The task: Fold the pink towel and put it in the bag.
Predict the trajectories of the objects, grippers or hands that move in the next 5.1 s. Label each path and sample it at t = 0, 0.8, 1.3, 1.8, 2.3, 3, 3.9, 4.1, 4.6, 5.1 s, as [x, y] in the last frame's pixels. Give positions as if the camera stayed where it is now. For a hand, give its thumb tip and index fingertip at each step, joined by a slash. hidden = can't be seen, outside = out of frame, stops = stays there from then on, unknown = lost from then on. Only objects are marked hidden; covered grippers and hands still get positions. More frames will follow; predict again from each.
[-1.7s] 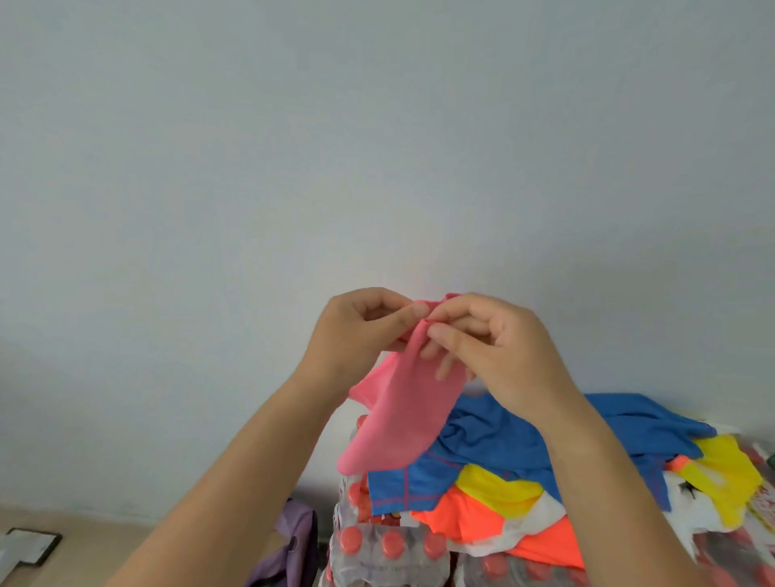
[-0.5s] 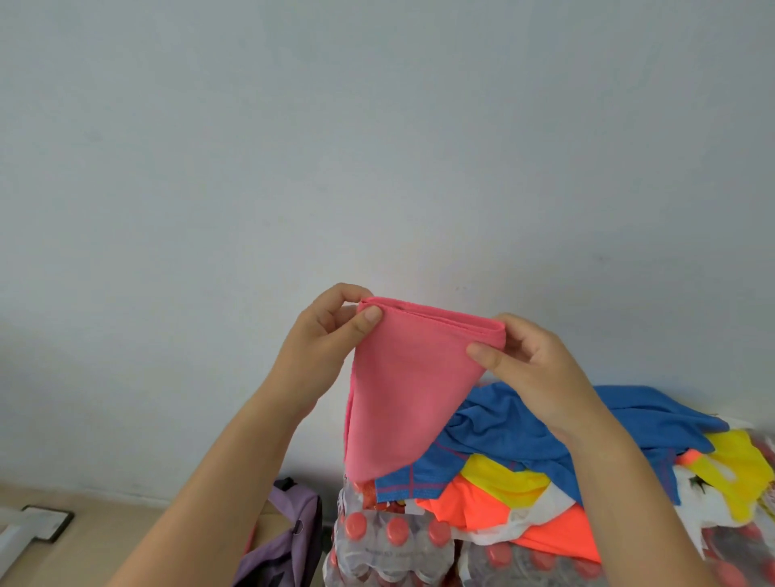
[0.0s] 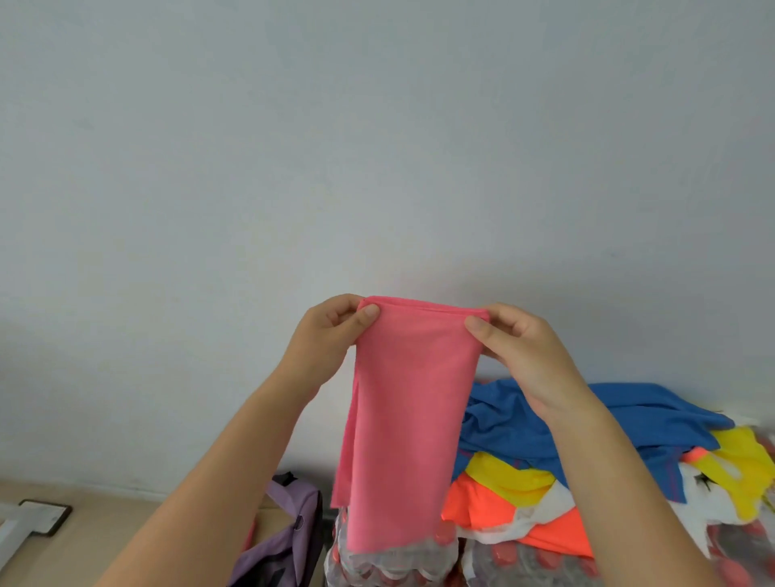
pink towel: [408, 418] [400, 488] [413, 367] [427, 436] [416, 499] [418, 492] [418, 461] [419, 454] [415, 462] [317, 469]
left hand: [376, 306]/[383, 318] [378, 468]/[378, 476] [374, 270]/[384, 282] [387, 396]/[394, 412] [377, 517]/[365, 542] [413, 542]/[408, 533] [401, 461]/[385, 429] [385, 442]/[370, 432] [384, 437]/[373, 458] [296, 434]/[303, 421]
right hand: [466, 319]/[458, 322] [437, 494]/[438, 501] [471, 277]/[467, 289] [468, 416]/[464, 419] [445, 522]/[452, 534] [447, 507]/[461, 511] [450, 458]/[455, 460] [449, 443]/[460, 459] [424, 443]/[443, 443] [332, 452]/[340, 439]

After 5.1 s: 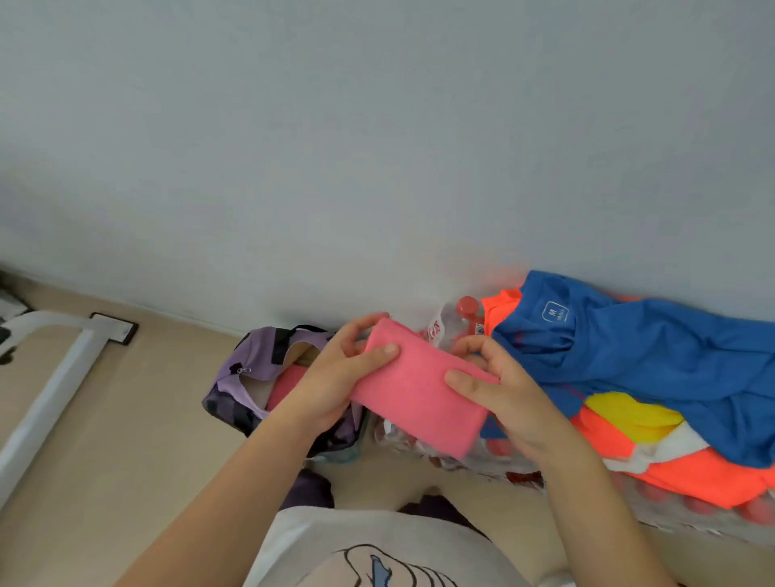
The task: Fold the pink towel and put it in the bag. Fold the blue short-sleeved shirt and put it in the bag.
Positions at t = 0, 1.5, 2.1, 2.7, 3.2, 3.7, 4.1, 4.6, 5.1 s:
pink towel: [423, 389] [314, 394] [321, 387] stops
blue short-sleeved shirt: [660, 363] [660, 363] [660, 363] [660, 363] [611, 370] [618, 373] [624, 367] [628, 366] [615, 369]
left hand: [398, 347]/[395, 321] [259, 405]/[265, 405] [289, 342]/[296, 344] [583, 379]/[567, 347] [523, 375]/[484, 339] [497, 375]/[493, 353] [520, 371]/[516, 354] [507, 345]/[509, 352] [471, 343]/[451, 370]
right hand: [448, 378]/[452, 357] [312, 390]/[328, 388] [343, 335]/[338, 336] [651, 381]/[663, 364] [630, 336]/[633, 313] [595, 318]/[613, 326] [627, 313]/[633, 318] [637, 318]/[637, 317] [612, 332]/[629, 337]

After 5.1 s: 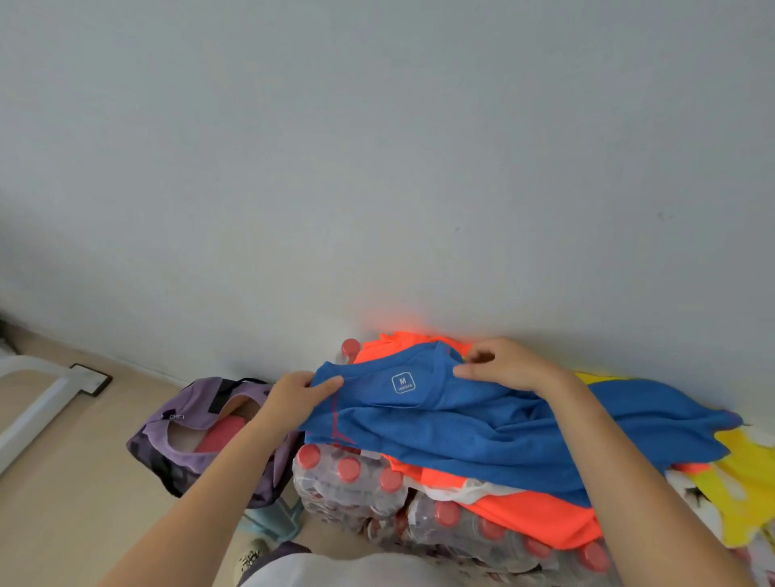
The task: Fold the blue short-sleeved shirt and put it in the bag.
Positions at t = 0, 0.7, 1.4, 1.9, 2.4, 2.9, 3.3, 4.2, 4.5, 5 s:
blue short-sleeved shirt: [509, 424] [463, 443] [286, 451] [319, 432] [454, 469] [456, 471] [453, 449] [441, 451] stops
left hand: [337, 375]/[315, 398] [261, 366]/[259, 388] [57, 344]/[52, 376] [140, 278]/[68, 296] [406, 385]/[360, 369] [426, 416]/[387, 399] [414, 346]/[383, 337] [398, 441]/[387, 393] [361, 408]/[335, 408] [353, 425]/[328, 439]
right hand: [453, 369]/[471, 375] [397, 403]/[419, 411] [244, 385]/[264, 429] [381, 356]/[395, 387] [655, 429]/[628, 437] [604, 428]/[598, 428] [559, 401]/[577, 397] [488, 475]/[514, 437] [553, 476]/[594, 479] [555, 467]/[555, 486]

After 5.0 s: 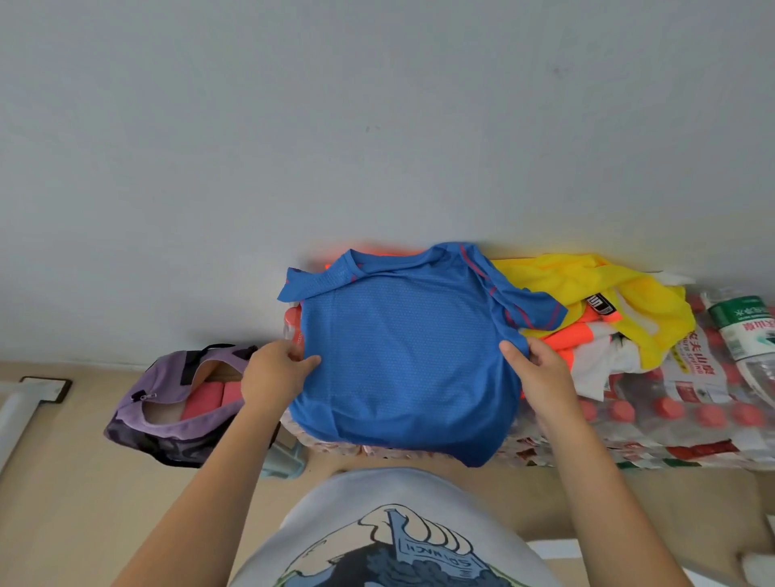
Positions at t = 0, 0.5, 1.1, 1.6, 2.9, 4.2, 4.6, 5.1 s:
blue short-sleeved shirt: [408, 361] [409, 351] [404, 345] [409, 351] [406, 361] [420, 252] [428, 181] [415, 372]
left hand: [317, 353]/[296, 371] [291, 302]/[294, 291] [298, 265]/[297, 268] [302, 264]/[301, 273] [325, 285]/[315, 294] [316, 71]/[241, 95] [310, 105]/[279, 107] [353, 345]/[328, 362]
right hand: [502, 342]/[505, 358] [541, 303]/[546, 290] [527, 268]/[532, 270] [516, 269]/[519, 278] [480, 288]/[500, 301] [549, 106]/[624, 107] [574, 126]/[622, 133] [477, 355]/[511, 372]

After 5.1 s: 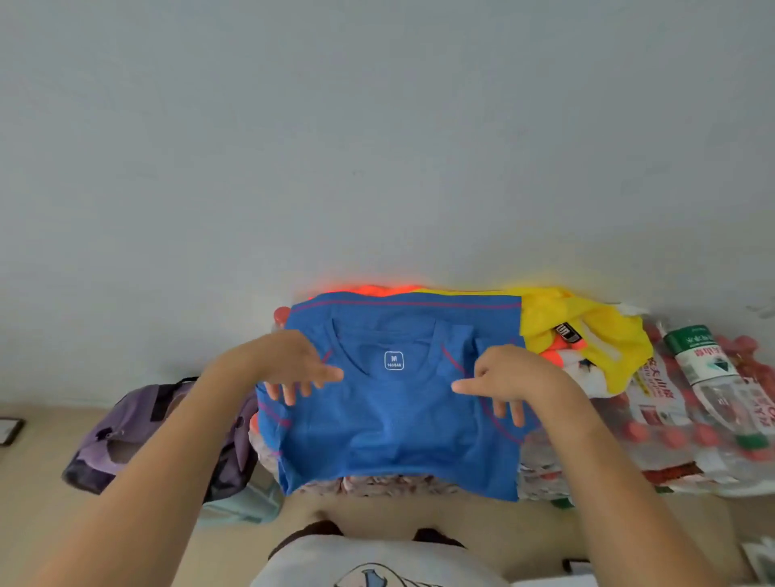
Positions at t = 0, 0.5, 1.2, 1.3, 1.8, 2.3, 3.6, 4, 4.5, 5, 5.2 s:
blue short-sleeved shirt: [397, 399] [396, 390] [400, 389] [401, 389] [400, 384] [399, 386] [398, 378] [395, 369] [405, 372] stops
left hand: [337, 373]/[311, 391] [351, 362]/[335, 328] [341, 315]/[334, 317] [343, 318]/[334, 319] [347, 314]/[339, 305] [338, 315]/[320, 317] [381, 320]/[373, 304] [438, 378]/[433, 341] [449, 378]/[439, 338] [450, 388]/[444, 350] [451, 387]/[444, 348]
right hand: [455, 382]/[488, 398] [439, 366]/[464, 340] [458, 325]/[470, 329] [453, 325]/[465, 330] [468, 317]/[466, 310] [454, 327]/[462, 321] [452, 305]/[461, 299] [504, 344]/[532, 342] [536, 345]/[549, 339] [545, 337]/[559, 343] [551, 332]/[567, 332]

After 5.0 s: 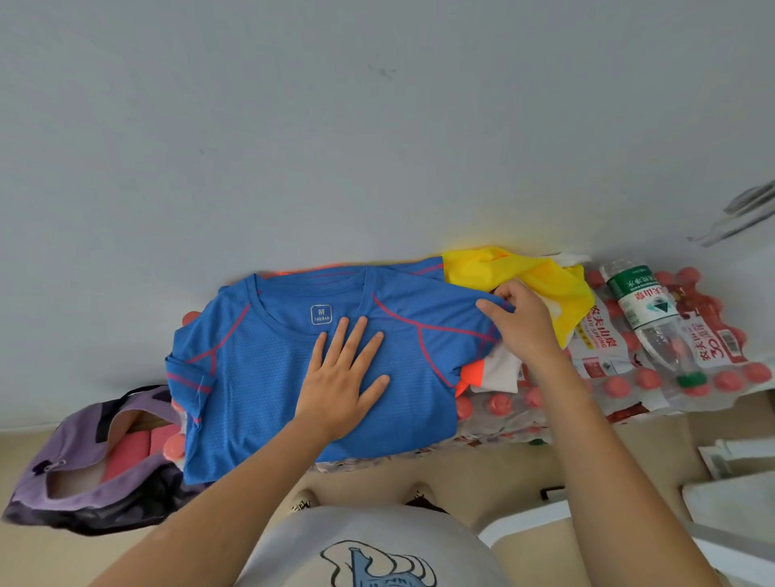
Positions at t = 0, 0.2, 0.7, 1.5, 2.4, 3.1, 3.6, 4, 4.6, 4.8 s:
blue short-sleeved shirt: [329, 367] [325, 371] [325, 376] [326, 373] [289, 358] [277, 366] [242, 364] [188, 412] [180, 412] [199, 425]
left hand: [382, 374]/[375, 332] [383, 373]/[375, 331] [394, 384]/[378, 346] [400, 392]/[386, 348] [185, 455]/[167, 478] [191, 478]/[169, 498] [172, 432]/[161, 397] [6, 309]/[58, 307] [52, 349]/outside [11, 347]/[13, 323]
right hand: [479, 304]/[494, 309] [483, 299]/[500, 297] [445, 435]/[444, 435] [456, 442]/[460, 452] [284, 374]/[308, 380] [284, 371]/[308, 379] [241, 351]/[240, 342] [65, 296]/[60, 278] [29, 338]/[46, 318] [59, 325]/[45, 319]

